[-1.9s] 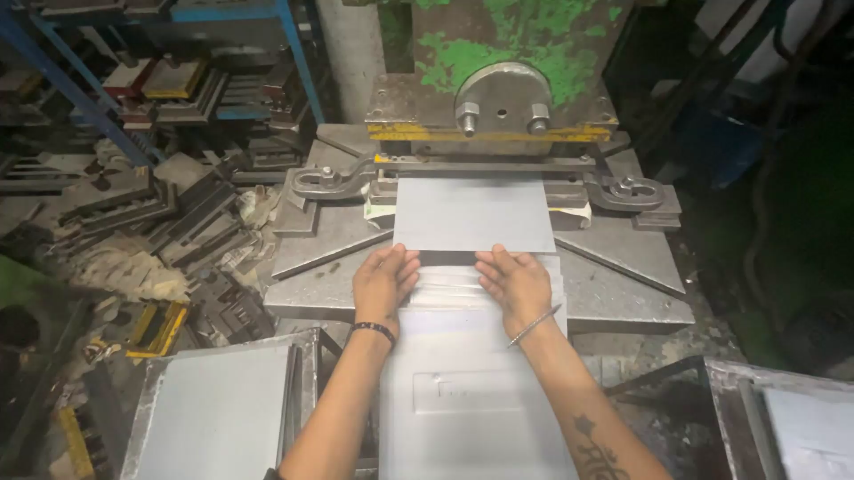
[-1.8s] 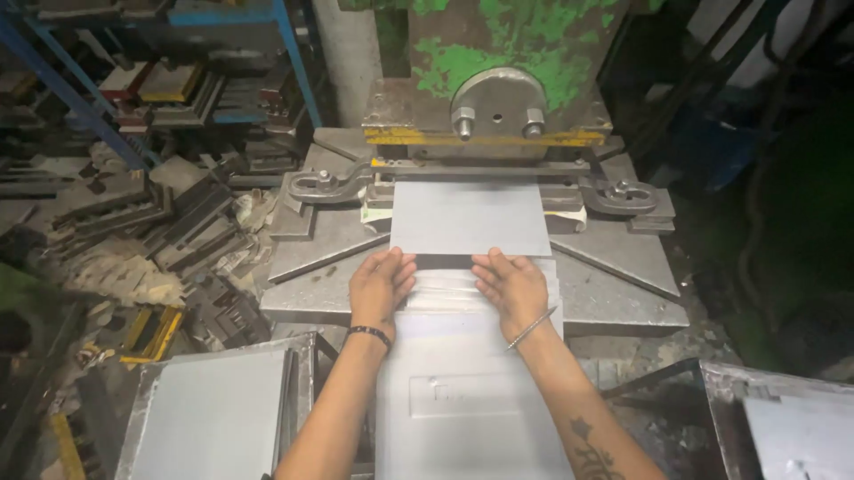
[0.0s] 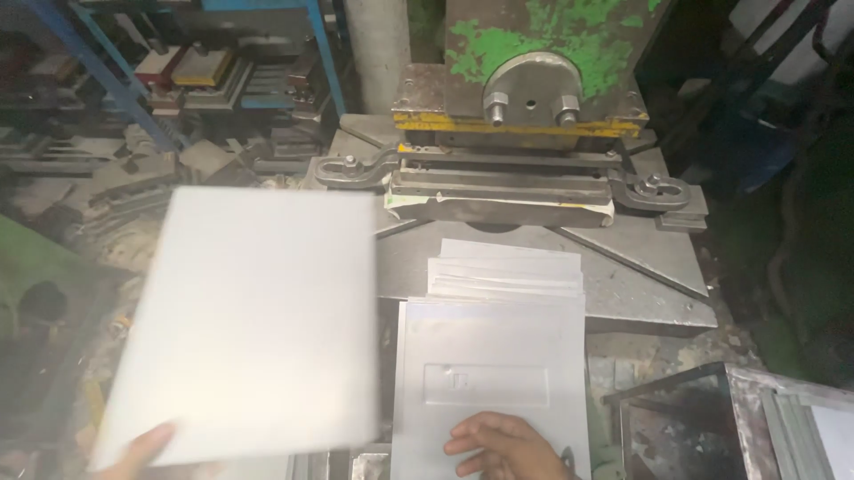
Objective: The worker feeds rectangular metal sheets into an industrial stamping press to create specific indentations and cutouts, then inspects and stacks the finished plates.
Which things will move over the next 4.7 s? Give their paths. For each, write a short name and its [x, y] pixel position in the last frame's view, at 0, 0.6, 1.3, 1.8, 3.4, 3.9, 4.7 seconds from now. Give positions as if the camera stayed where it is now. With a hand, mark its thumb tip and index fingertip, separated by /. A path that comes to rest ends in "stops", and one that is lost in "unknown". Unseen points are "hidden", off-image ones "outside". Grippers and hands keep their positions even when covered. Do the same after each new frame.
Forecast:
grey metal sheet: [254, 320] [514, 234] [492, 201] [494, 203] [491, 397] stops
grey metal sheet: [247, 471] [247, 471] [247, 471] [247, 471] [224, 319] [507, 250] [492, 206]
left hand: [172, 456]/[186, 430] [465, 275]/[474, 272] [431, 230]/[443, 233] [431, 232]/[442, 239] [154, 471]/[152, 423] [475, 321]/[478, 316] [434, 240]/[446, 243]
right hand: [476, 425]/[462, 434] [538, 291]/[529, 291] [510, 232]/[505, 231] [511, 233]/[509, 235] [480, 418]/[471, 424] [544, 345]/[525, 339] [514, 244]/[507, 247]

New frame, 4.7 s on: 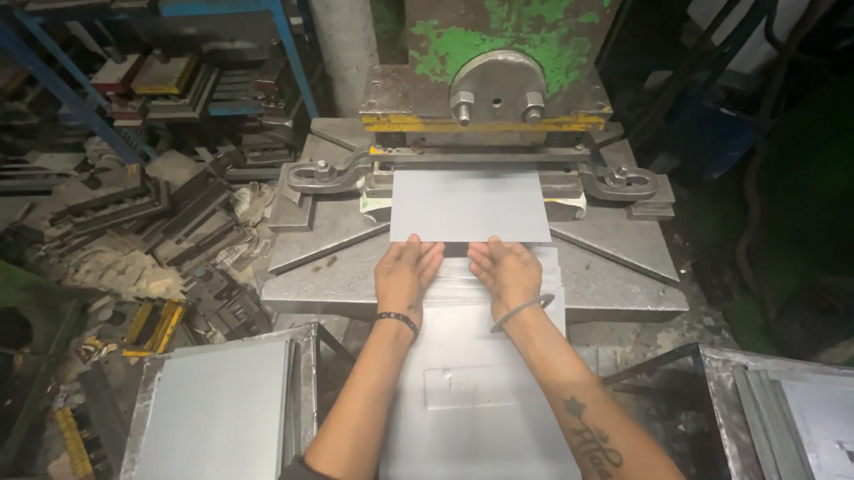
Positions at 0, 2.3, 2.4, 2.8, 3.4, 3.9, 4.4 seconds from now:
grey metal sheet: [468, 205] [486, 400] stops
grey metal sheet: [213, 413] hidden [162, 438] [232, 379] [254, 252] [495, 277] [491, 247]
right hand: [494, 241]/[487, 244] [527, 395]/[509, 414] [526, 389]/[507, 406] [502, 412]/[485, 424] [506, 429]/[488, 442] [534, 391]/[534, 371] [515, 333]/[502, 336]

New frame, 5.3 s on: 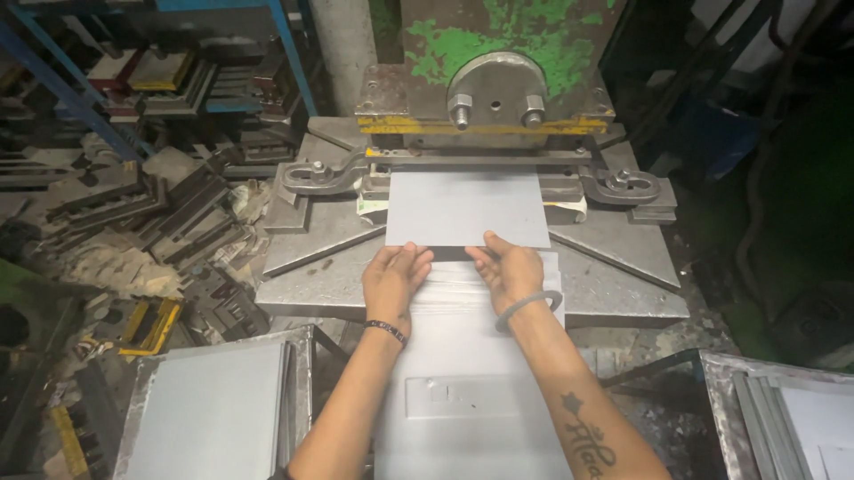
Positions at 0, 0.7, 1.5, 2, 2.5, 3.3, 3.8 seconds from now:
grey metal sheet: [467, 209] [466, 207] [469, 404] stops
grey metal sheet: [207, 416] [207, 416] [207, 416] [184, 369] [174, 348] [494, 234] [471, 209]
left hand: [409, 248]/[415, 248] [408, 246]/[414, 245] [257, 294]/[239, 288] unknown
right hand: [491, 236]/[488, 236] [492, 233]/[487, 233] [499, 429]/[479, 451] [464, 478]/outside outside [523, 279]/[519, 276] [497, 232]/[495, 236]

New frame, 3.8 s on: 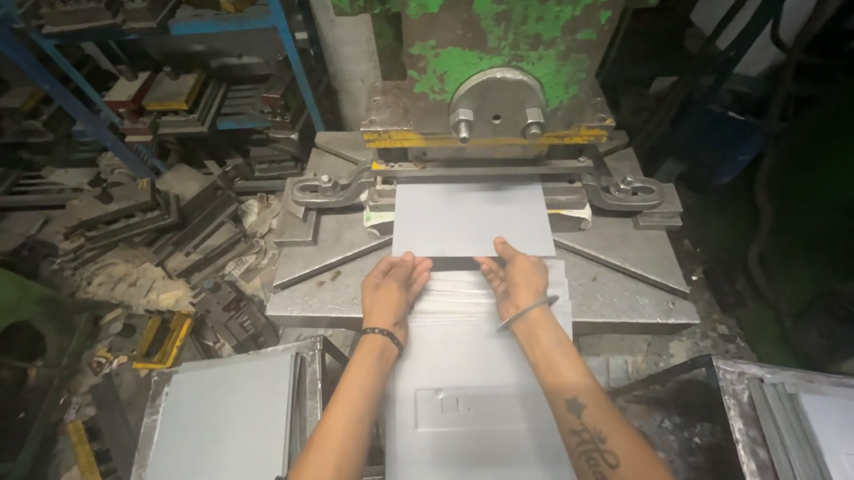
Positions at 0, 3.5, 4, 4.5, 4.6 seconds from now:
grey metal sheet: [472, 219] [456, 363] stops
scrap of white and green tape: [379, 217] [367, 215] [365, 214] [355, 235] [364, 264]
left hand: [408, 255]/[418, 260] [364, 224]/[355, 207] [362, 193]/[366, 206] [356, 236]/[366, 237] [363, 256]/[379, 248]

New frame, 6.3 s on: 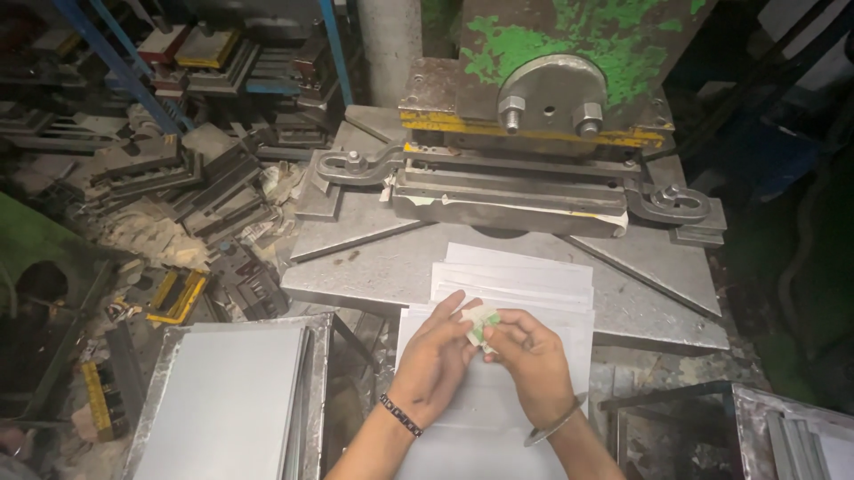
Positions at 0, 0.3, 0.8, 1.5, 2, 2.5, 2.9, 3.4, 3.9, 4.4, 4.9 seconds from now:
scrap of white and green tape: [480, 324] [484, 323] [485, 323] [484, 329] [483, 333] [493, 323] [500, 311] [513, 320] [516, 335] stops
left hand: [461, 319]/[469, 296] [479, 329]/[479, 323] [474, 328]/[481, 317] [478, 322]/[483, 310] [484, 320]/[482, 316] [492, 308]/[496, 309] [491, 301]/[493, 303] [509, 315]/[507, 315] [508, 331]/[511, 325] [510, 342]/[501, 323] [488, 318]/[477, 312]
right hand: [488, 333]/[482, 321] [495, 326]/[489, 317] [496, 326]/[490, 307] [493, 323]/[498, 308] [497, 326]/[490, 321] [502, 328]/[500, 317] [519, 355]/[519, 338] [639, 380]/[655, 349] [530, 337]/[522, 324] [521, 342]/[516, 330] [524, 335]/[520, 328]

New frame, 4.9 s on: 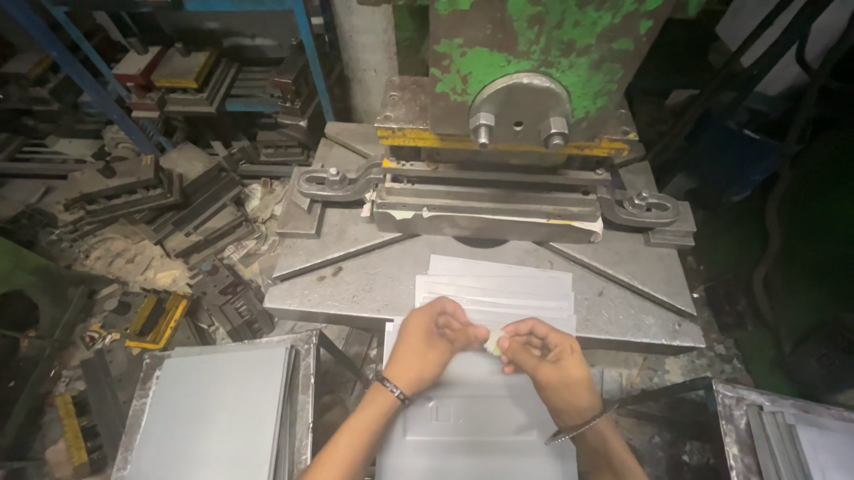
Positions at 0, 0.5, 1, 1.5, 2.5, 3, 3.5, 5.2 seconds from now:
grey metal sheet: [211, 419] [211, 419] [211, 419] [211, 419] [211, 419] [211, 419] [211, 419] [311, 334]
scrap of white and green tape: [495, 343] [523, 184] [523, 167] [526, 166] [531, 171] hidden hidden hidden
left hand: [471, 327]/[461, 322] [467, 302]/[447, 274] [460, 305]/[440, 280] [460, 301]/[442, 279] [499, 209]/[515, 182] [497, 216]/[515, 178] [498, 215]/[514, 174] [227, 477]/[222, 441]
right hand: [508, 342]/[503, 336] [530, 194]/[529, 189] [530, 168]/[531, 169] [534, 168]/[540, 172] [535, 189]/[537, 177] [532, 190]/[534, 174] [532, 195]/[532, 173] [477, 446]/[472, 433]

